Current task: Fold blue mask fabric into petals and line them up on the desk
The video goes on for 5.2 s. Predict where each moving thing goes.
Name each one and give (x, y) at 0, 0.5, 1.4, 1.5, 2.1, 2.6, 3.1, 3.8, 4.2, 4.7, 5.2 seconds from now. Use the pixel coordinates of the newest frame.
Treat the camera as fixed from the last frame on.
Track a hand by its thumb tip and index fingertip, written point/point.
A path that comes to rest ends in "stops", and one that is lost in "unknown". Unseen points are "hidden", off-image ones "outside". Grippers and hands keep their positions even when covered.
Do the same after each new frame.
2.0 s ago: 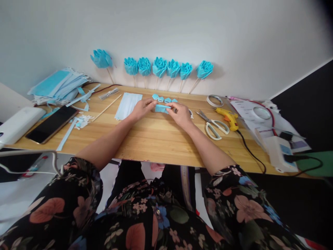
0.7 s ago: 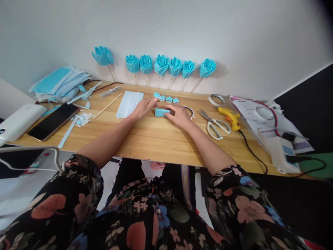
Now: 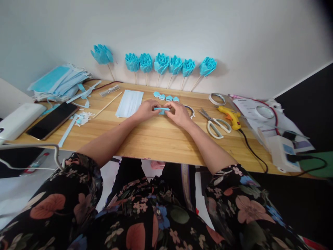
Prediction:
left hand: (161, 110)/(160, 110) (160, 104)/(156, 106) (162, 108)/(159, 109) (161, 107)/(158, 109) (160, 112)/(161, 109) (160, 104)/(157, 108) (156, 94)/(158, 103) (157, 94)/(157, 104) (157, 94)/(158, 104) (157, 94)/(157, 103) (164, 110)/(162, 108)

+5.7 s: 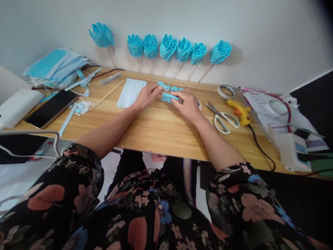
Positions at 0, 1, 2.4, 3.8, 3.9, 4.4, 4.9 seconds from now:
blue and white mask fabric piece: (169, 98) (167, 104) (165, 106) (166, 110) (166, 110) (166, 106) (167, 102)
left hand: (162, 88)/(162, 95) (160, 84)/(162, 91) (159, 85)/(161, 92) (167, 105)/(167, 105) (168, 108)/(169, 105) (165, 105)/(165, 105) (166, 97)/(163, 99)
right hand: (171, 100)/(167, 97) (169, 105)/(165, 99) (168, 104)/(165, 100) (168, 114)/(166, 101) (168, 113)/(166, 101) (171, 106)/(166, 97) (171, 100)/(170, 99)

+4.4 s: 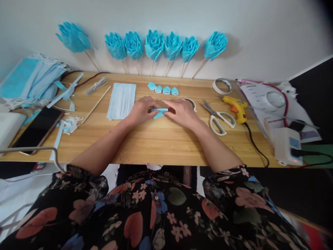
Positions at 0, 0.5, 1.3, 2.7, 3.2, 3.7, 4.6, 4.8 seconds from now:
left hand: (159, 111)/(158, 110) (158, 104)/(156, 105) (157, 111)/(159, 106) (160, 111)/(158, 108) (156, 98)/(156, 103) (154, 97)/(156, 103) (153, 94)/(154, 104) (153, 94)/(155, 103)
right hand: (164, 111)/(158, 101) (164, 106)/(162, 104) (161, 113)/(160, 109) (164, 110)/(163, 111) (163, 108)/(162, 109) (163, 110)/(162, 111) (164, 107)/(162, 107) (162, 111)/(160, 108)

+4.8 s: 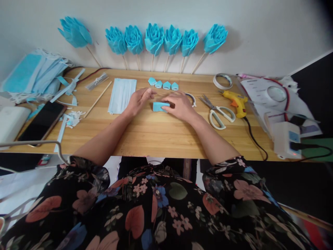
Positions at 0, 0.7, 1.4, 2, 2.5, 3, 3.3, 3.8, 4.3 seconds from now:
blue and white mask fabric piece: (161, 106) (162, 104) (160, 100) (162, 101) (160, 97) (161, 103) (161, 103) (160, 102) (159, 96)
left hand: (153, 88)/(155, 97) (158, 96)/(159, 100) (158, 95)/(153, 102) (160, 97)/(157, 98) (155, 91)/(153, 92) (156, 97)/(154, 100) (152, 88)/(158, 92) (161, 98)/(155, 103) (163, 99)/(159, 100)
right hand: (162, 106)/(160, 103) (164, 105)/(163, 107) (167, 101)/(160, 94) (164, 98)/(170, 104) (167, 95)/(165, 93) (169, 91)/(162, 99) (162, 102)/(164, 106) (162, 102)/(163, 105) (163, 101)/(163, 102)

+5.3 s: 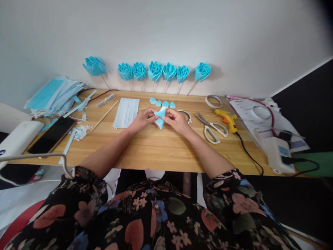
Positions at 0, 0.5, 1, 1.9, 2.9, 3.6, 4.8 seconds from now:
left hand: (162, 118)/(158, 116) (159, 117)/(157, 117) (154, 108)/(158, 106) (157, 111)/(160, 111) (159, 115)/(160, 102) (160, 118)/(163, 109) (155, 113)/(156, 112)
right hand: (161, 118)/(164, 118) (165, 113)/(160, 111) (162, 118)/(163, 119) (163, 115)/(162, 112) (161, 118)/(163, 117) (163, 114)/(164, 113) (164, 114)/(164, 112)

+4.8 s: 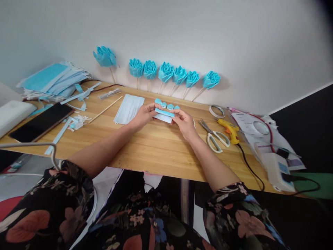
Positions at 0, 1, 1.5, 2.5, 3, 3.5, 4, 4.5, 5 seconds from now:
blue and white mask fabric piece: (164, 115) (165, 117) (164, 113) (164, 116) (162, 117) (161, 116) (160, 124) stops
thin white tape roll: (191, 124) (191, 124) (191, 124) (191, 124) (191, 124) (191, 124) (185, 122) (199, 126) (205, 128)
left hand: (161, 113)/(161, 112) (163, 113)/(165, 105) (165, 112)/(161, 116) (162, 106)/(163, 102) (160, 111)/(162, 106) (163, 113)/(162, 102) (164, 122)/(167, 111) (163, 121)/(167, 115) (163, 119)/(167, 108)
right hand: (170, 115)/(169, 113) (168, 115)/(168, 116) (168, 115)/(169, 116) (166, 117)/(168, 121) (163, 123)/(161, 111) (168, 117)/(165, 112) (187, 116)/(184, 113) (205, 121)/(199, 119) (169, 117)/(167, 118)

